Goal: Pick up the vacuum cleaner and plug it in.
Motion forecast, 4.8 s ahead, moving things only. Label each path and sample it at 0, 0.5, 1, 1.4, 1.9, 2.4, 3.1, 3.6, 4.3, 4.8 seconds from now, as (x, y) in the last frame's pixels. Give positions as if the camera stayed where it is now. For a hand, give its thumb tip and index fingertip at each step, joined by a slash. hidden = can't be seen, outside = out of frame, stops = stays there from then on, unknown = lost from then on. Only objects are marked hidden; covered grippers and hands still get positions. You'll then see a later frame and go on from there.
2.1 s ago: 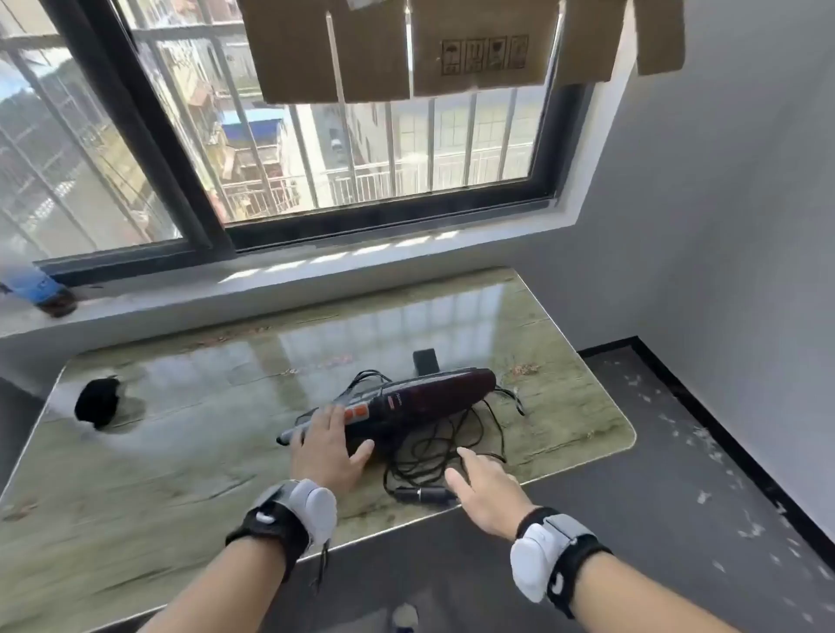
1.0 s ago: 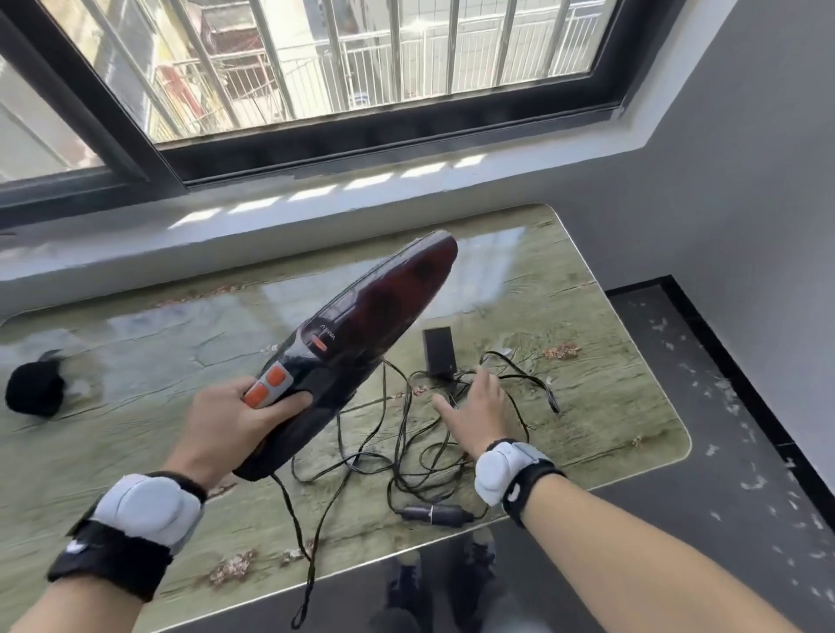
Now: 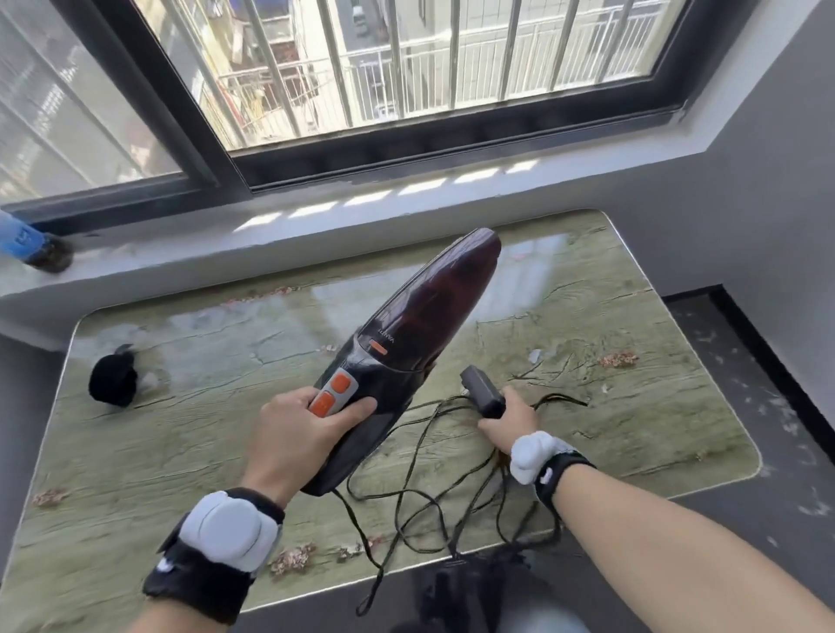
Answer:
black and maroon handheld vacuum cleaner: (389, 359) (536, 392) outside outside outside hidden hidden outside outside outside
black power adapter plug: (481, 390) (608, 441) outside outside hidden hidden hidden hidden outside outside
black power cord: (450, 489) (530, 551) outside outside outside hidden hidden hidden outside outside
left hand: (372, 401)/(324, 429) (513, 427)/(463, 441) outside outside outside unknown
right hand: (483, 426)/(496, 412) (588, 485)/(599, 473) outside outside outside unknown

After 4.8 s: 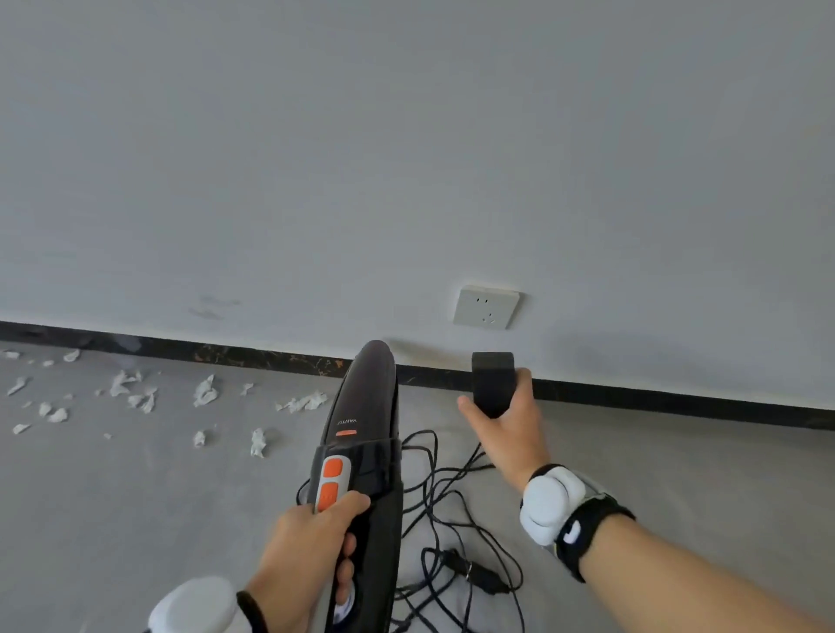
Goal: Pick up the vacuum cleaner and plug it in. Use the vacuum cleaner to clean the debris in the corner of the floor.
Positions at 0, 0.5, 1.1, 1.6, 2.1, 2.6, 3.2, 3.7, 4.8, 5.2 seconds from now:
black and maroon handheld vacuum cleaner: (360, 470) (358, 457) (346, 467) (331, 470) (328, 471) (311, 490) (307, 552) (281, 557) (86, 602) outside
black power adapter plug: (493, 382) (485, 337) (481, 322) stops
black power cord: (450, 542) (447, 560) stops
left hand: (367, 499)/(348, 528) (371, 490)/(353, 524) (358, 486)/(342, 513) (344, 483)/(330, 512) (339, 480)/(326, 504) (294, 463)/(299, 537) (289, 515)/(272, 612) (245, 551)/outside (26, 602)/outside outside
right hand: (462, 398)/(490, 382) (460, 353)/(476, 338) (456, 333)/(473, 330) (457, 331)/(466, 339) (472, 329)/(485, 339) (477, 327)/(487, 335) (403, 420)/(414, 459) (336, 417)/(333, 458) (142, 484)/(153, 510) outside

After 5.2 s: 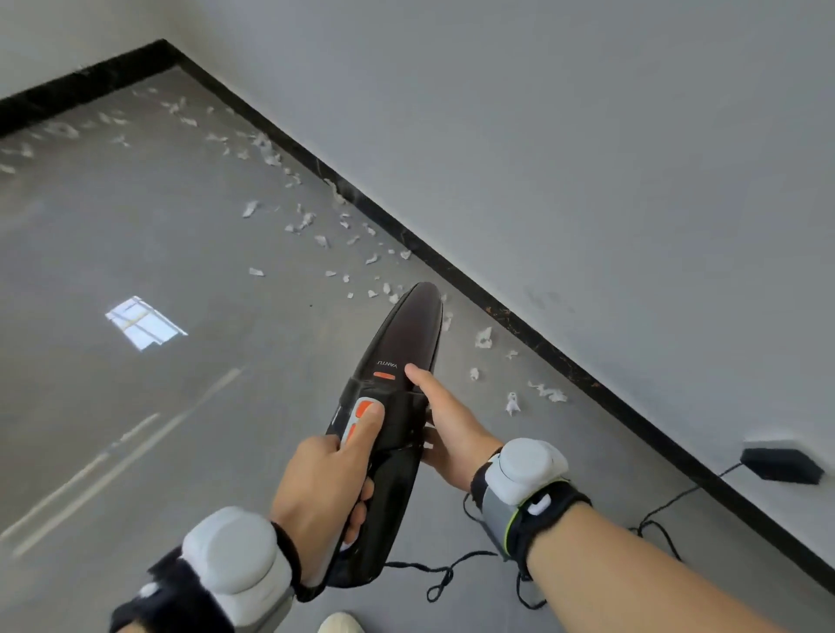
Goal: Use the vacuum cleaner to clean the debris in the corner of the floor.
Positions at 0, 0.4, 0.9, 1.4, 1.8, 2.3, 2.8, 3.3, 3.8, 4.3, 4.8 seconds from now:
black and maroon handheld vacuum cleaner: (385, 418) (25, 164) outside outside outside outside outside outside outside outside outside
left hand: (377, 403)/(364, 472) outside outside outside outside outside outside outside outside outside outside
right hand: (402, 372)/(388, 390) (75, 135)/(73, 208) outside outside outside outside outside outside outside outside outside/(2, 173)

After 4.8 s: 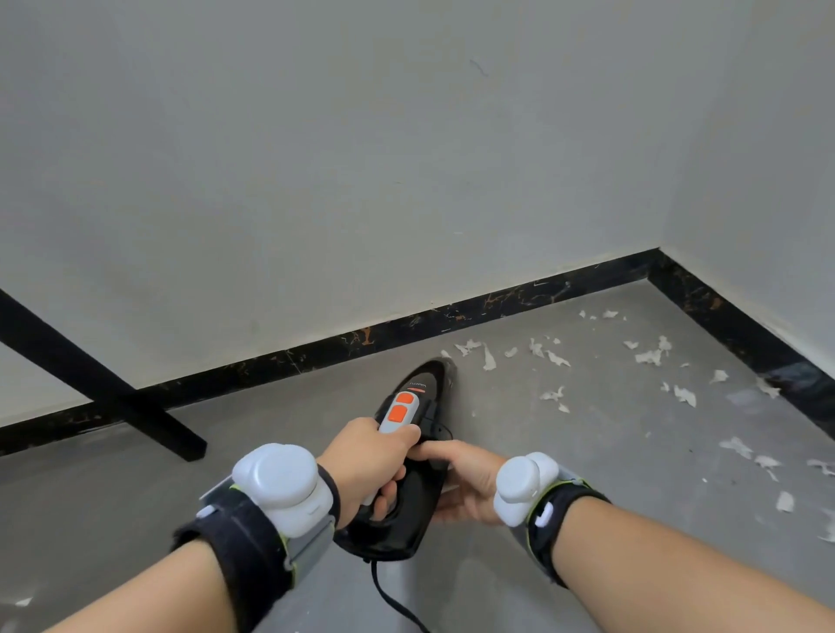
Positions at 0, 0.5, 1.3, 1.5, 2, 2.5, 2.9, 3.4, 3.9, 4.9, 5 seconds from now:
black and maroon handheld vacuum cleaner: (406, 441) (421, 418) (456, 424) (436, 440) (386, 500) (464, 410) (470, 437) (526, 476) (543, 406) (579, 347) (591, 338)
left hand: (414, 427)/(407, 450) (430, 409)/(419, 430) (474, 415)/(460, 443) (450, 434)/(428, 458) (397, 500)/(364, 519) (467, 432)/(456, 384) (462, 439)/(490, 383) (541, 463)/(570, 410) (552, 398)/(568, 354) (587, 338)/(607, 299) (595, 331)/(618, 293)
right hand: (405, 461)/(407, 472) (414, 439)/(419, 467) (452, 438)/(453, 461) (432, 459)/(440, 499) (377, 529)/(401, 584) (454, 431)/(450, 453) (466, 460)/(471, 492) (535, 499)/(510, 531) (554, 413)/(522, 433) (600, 358)/(567, 376) (609, 349)/(578, 366)

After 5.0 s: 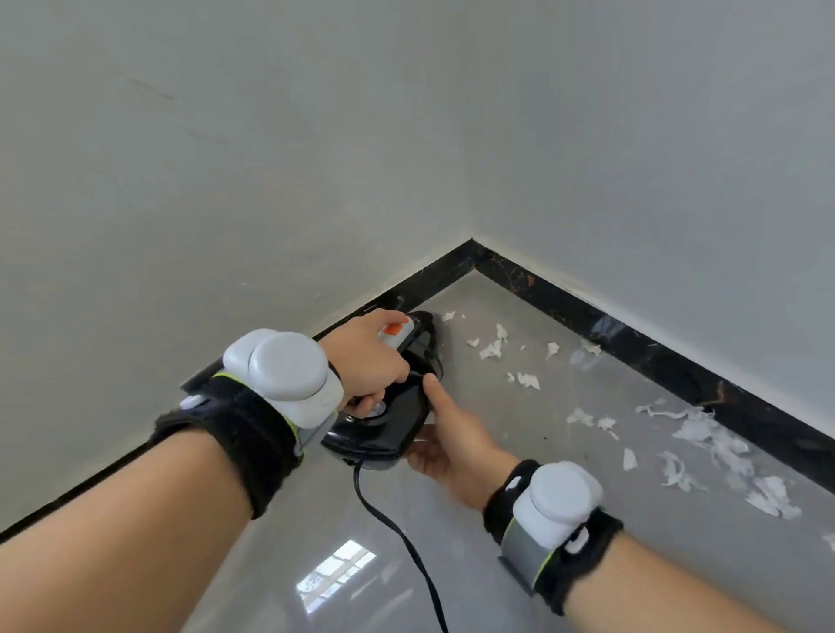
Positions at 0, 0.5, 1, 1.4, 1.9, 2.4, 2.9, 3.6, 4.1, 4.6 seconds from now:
black and maroon handheld vacuum cleaner: (398, 375) (399, 393) (412, 434) (451, 385) (427, 441) (417, 521) (489, 423) (498, 477) (503, 525) (561, 431)
left hand: (394, 368)/(411, 316) (395, 396)/(408, 336) (399, 426)/(434, 362) (444, 389)/(469, 333) (413, 440)/(449, 376) (402, 538)/(453, 454) (485, 428)/(525, 370) (478, 484)/(544, 416) (489, 538)/(556, 459) (561, 441)/(593, 374)
right hand: (422, 378)/(397, 409) (427, 406)/(410, 426) (435, 453)/(418, 474) (476, 406)/(451, 424) (448, 459)/(427, 480) (424, 567)/(410, 570) (496, 454)/(489, 467) (501, 517)/(491, 528) (503, 573)/(485, 590) (568, 456)/(554, 480)

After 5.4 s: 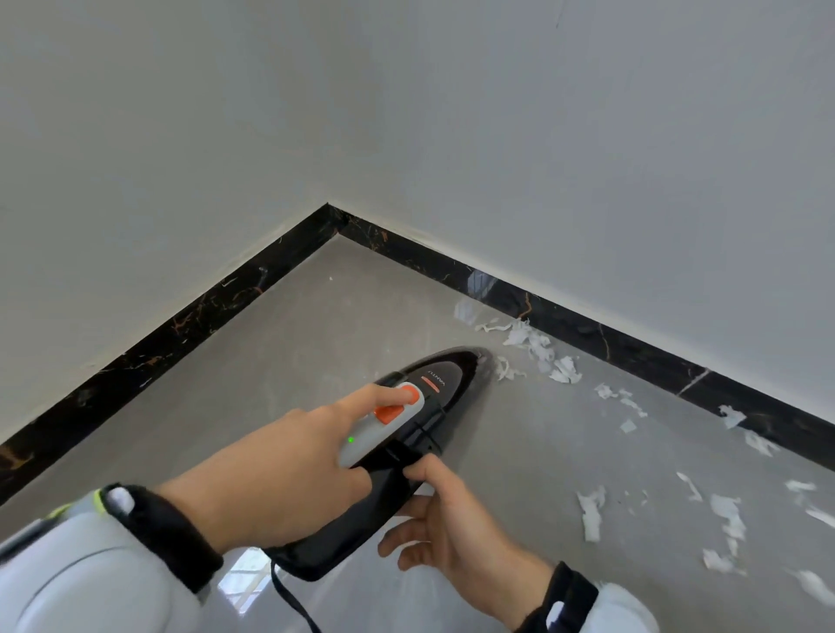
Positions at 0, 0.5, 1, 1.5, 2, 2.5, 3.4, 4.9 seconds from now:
black and maroon handheld vacuum cleaner: (389, 441) (399, 460) (455, 391) (379, 438) (378, 489) (453, 403) (556, 538) outside
left hand: (366, 454)/(426, 381) (388, 466)/(440, 390) (447, 397)/(486, 334) (339, 449)/(404, 370) unknown
right hand: (393, 471)/(370, 491) (414, 494)/(384, 512) (469, 416)/(450, 430) (384, 478)/(373, 480) (378, 554)/(363, 539) (464, 434)/(446, 445) outside/(608, 629) outside

